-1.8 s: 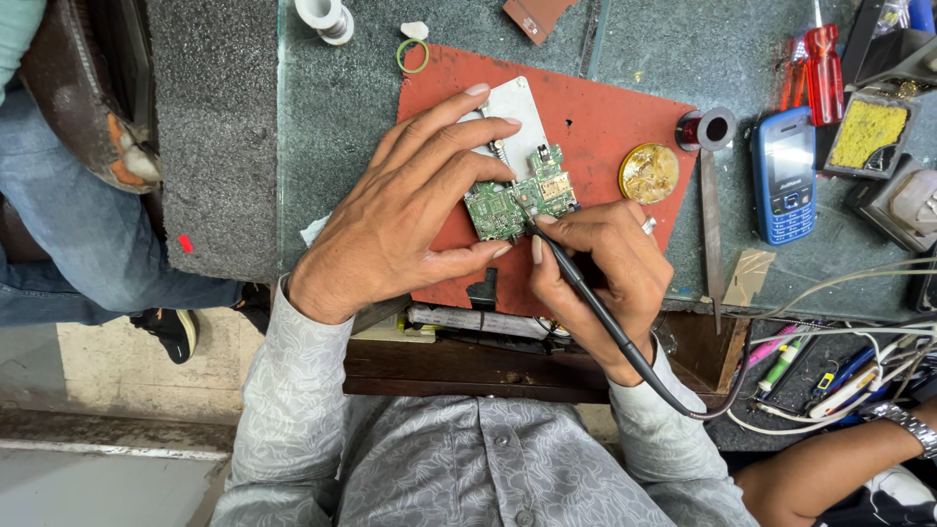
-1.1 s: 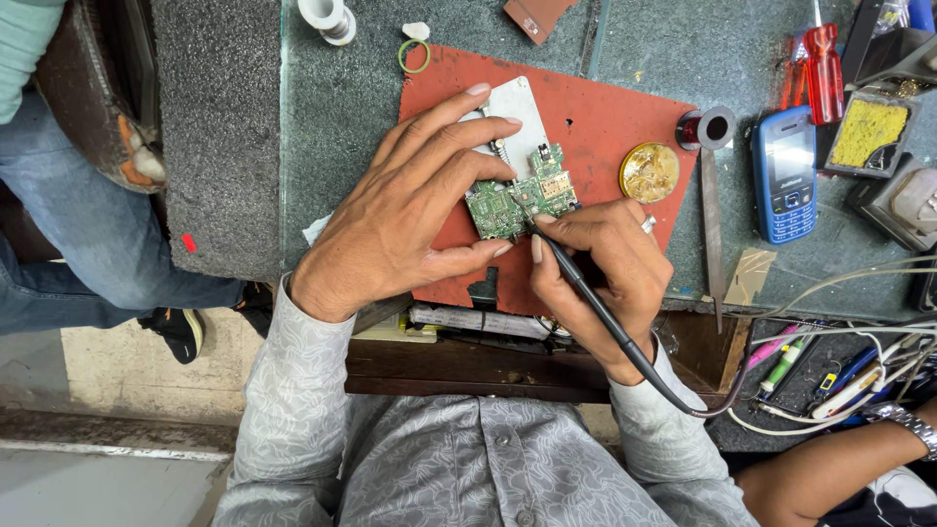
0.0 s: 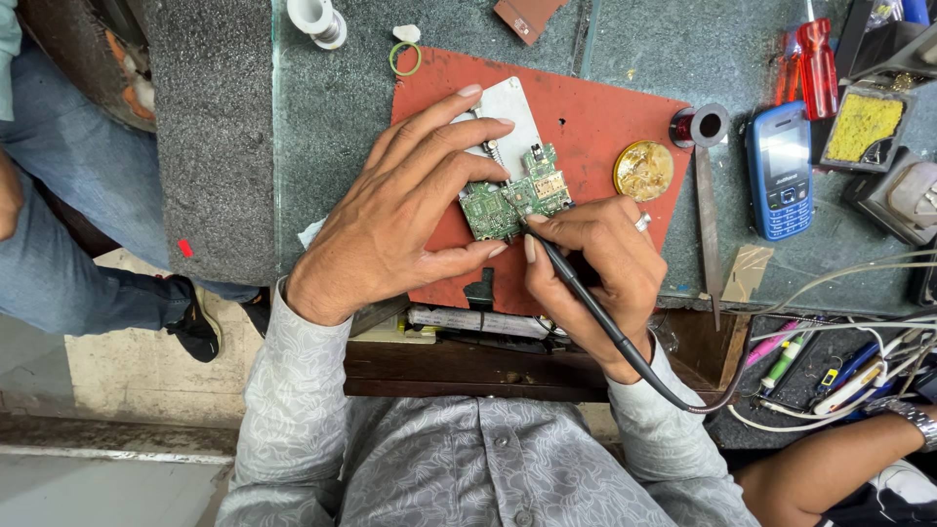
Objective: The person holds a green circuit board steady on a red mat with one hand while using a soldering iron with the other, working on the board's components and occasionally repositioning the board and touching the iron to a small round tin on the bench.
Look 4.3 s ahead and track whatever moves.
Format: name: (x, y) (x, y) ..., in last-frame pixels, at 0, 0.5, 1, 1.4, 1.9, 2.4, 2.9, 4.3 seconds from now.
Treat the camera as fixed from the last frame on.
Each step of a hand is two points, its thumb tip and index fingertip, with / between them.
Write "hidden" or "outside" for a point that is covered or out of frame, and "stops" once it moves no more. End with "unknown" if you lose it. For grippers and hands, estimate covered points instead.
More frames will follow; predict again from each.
black soldering iron: (590, 303) (591, 301) (600, 297) (601, 297) (601, 296) (608, 303) (608, 302) (610, 314)
right hand: (531, 241)/(541, 227) (535, 237)/(548, 225) (543, 231)/(557, 215) (544, 230)/(558, 214) (545, 232)/(560, 216) (552, 233)/(570, 224) (553, 234)/(570, 224) (562, 248)/(574, 241)

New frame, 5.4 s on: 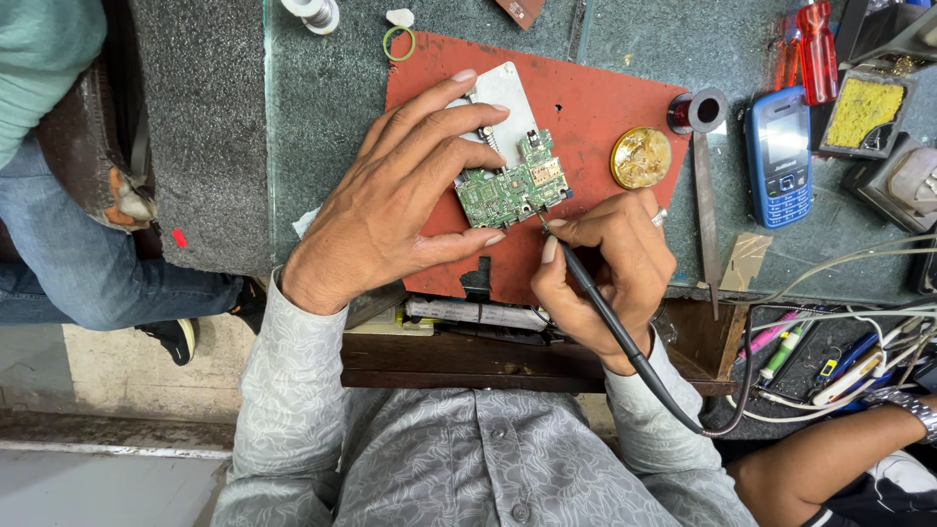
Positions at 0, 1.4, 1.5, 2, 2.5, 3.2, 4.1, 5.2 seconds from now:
black soldering iron: (603, 309) (603, 307) (603, 305) (624, 304) (616, 307) (613, 307) (608, 298) (595, 301)
left hand: (494, 238)/(488, 171) (493, 239)/(490, 166) (495, 237)/(491, 166) (497, 233)/(500, 160) (496, 234)/(498, 160) (493, 235)/(496, 162) (509, 260)/(479, 152) (510, 257)/(477, 155)
right hand: (554, 242)/(565, 231) (551, 238)/(565, 231) (551, 235)/(567, 232) (568, 227)/(589, 235) (561, 231)/(580, 235) (556, 231)/(577, 233) (554, 222)/(573, 213) (539, 229)/(554, 223)

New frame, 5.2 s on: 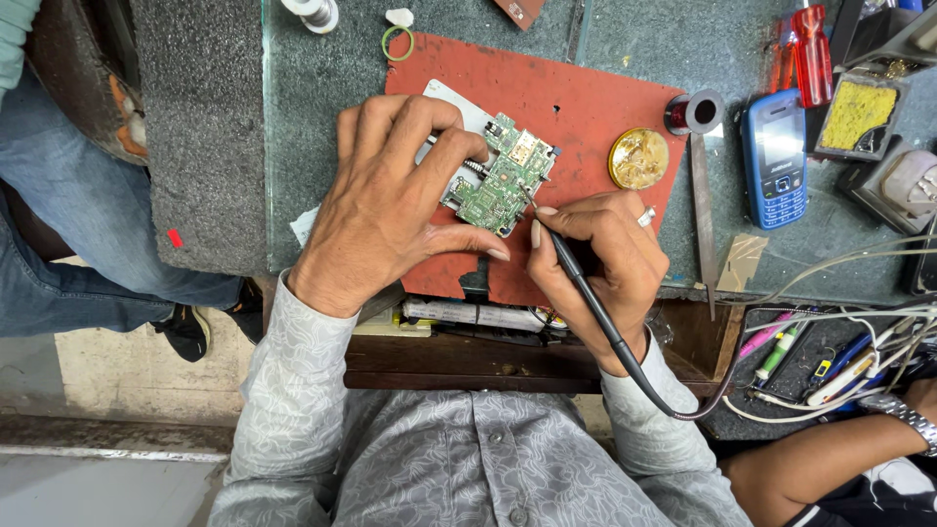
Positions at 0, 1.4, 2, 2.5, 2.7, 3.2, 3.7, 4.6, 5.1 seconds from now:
black soldering iron: (593, 302) (593, 301) (593, 300) (592, 302) (590, 299) (588, 300) (592, 299) (674, 303) (653, 294)
right hand: (537, 230)/(553, 223) (538, 229)/(554, 222) (539, 226)/(557, 216) (536, 230)/(553, 222) (536, 225)/(553, 216) (533, 227)/(551, 218) (534, 225)/(552, 216) (639, 201)/(653, 210) (610, 196)/(627, 193)

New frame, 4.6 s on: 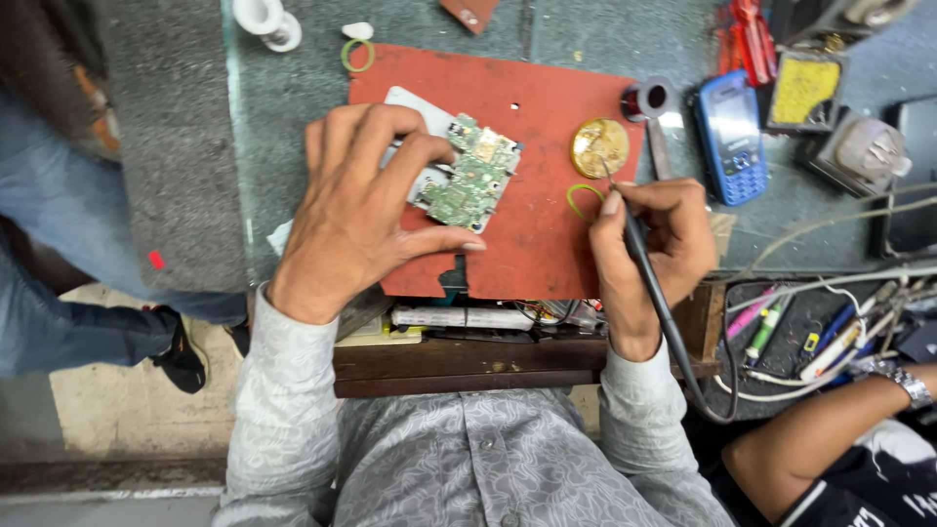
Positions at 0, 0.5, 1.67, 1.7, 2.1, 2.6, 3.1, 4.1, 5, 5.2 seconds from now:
black soldering iron: (653, 290) (631, 282) (634, 280) (636, 278) (632, 302) (575, 294) (573, 293) (563, 299) stops
right hand: (610, 193)/(624, 201) (581, 190)/(597, 186) (584, 193)/(599, 193) (584, 194)/(598, 194) (570, 210)/(585, 212) (518, 228)/(530, 217) stops

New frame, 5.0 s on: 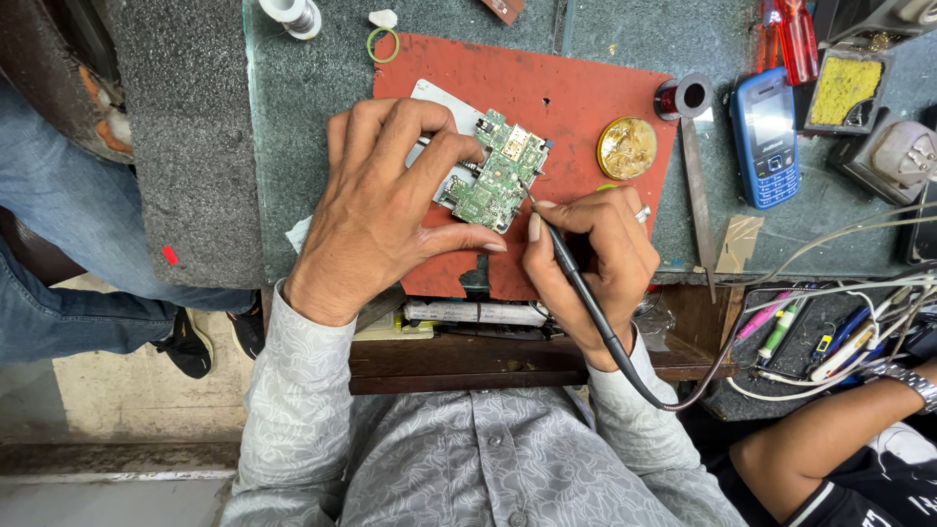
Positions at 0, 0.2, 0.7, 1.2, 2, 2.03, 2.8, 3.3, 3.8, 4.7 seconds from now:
black soldering iron: (586, 297) (587, 296) (585, 295) (582, 297) (582, 299) (581, 299) (588, 298) (589, 297) (587, 296) (622, 302)
right hand: (536, 222)/(551, 214) (536, 223)/(552, 215) (533, 221)/(548, 212) (530, 224)/(547, 214) (528, 228)/(545, 218) (529, 226)/(545, 215) (534, 222)/(548, 213) (536, 220)/(551, 212) (533, 222)/(549, 212) (563, 209)/(571, 215)

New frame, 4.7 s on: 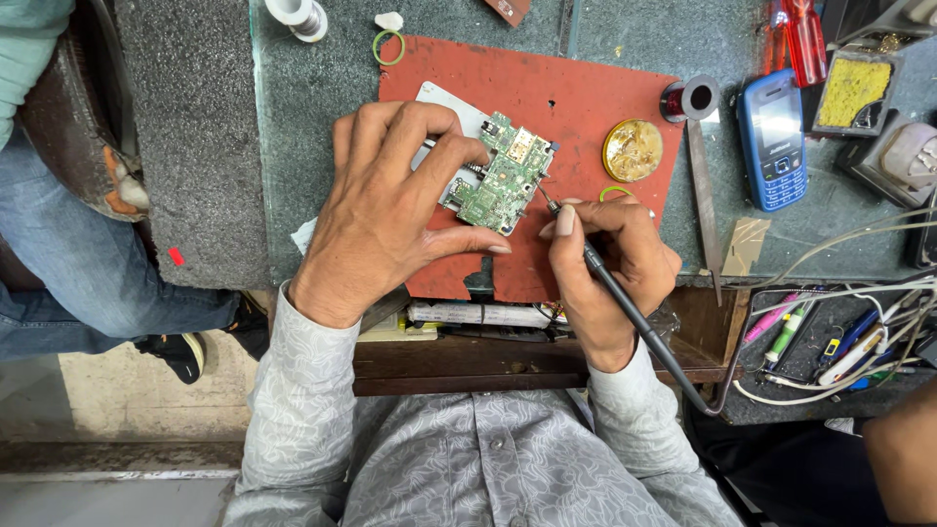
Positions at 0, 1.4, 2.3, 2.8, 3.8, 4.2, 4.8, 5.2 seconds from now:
black soldering iron: (627, 305) (640, 297) (645, 290) (706, 249) (701, 249) (698, 251) stops
right hand: (567, 211)/(576, 216) (572, 200)/(576, 212) (584, 200)/(595, 197) (599, 182)/(601, 174) (589, 186)/(594, 176) (588, 185)/(592, 173) stops

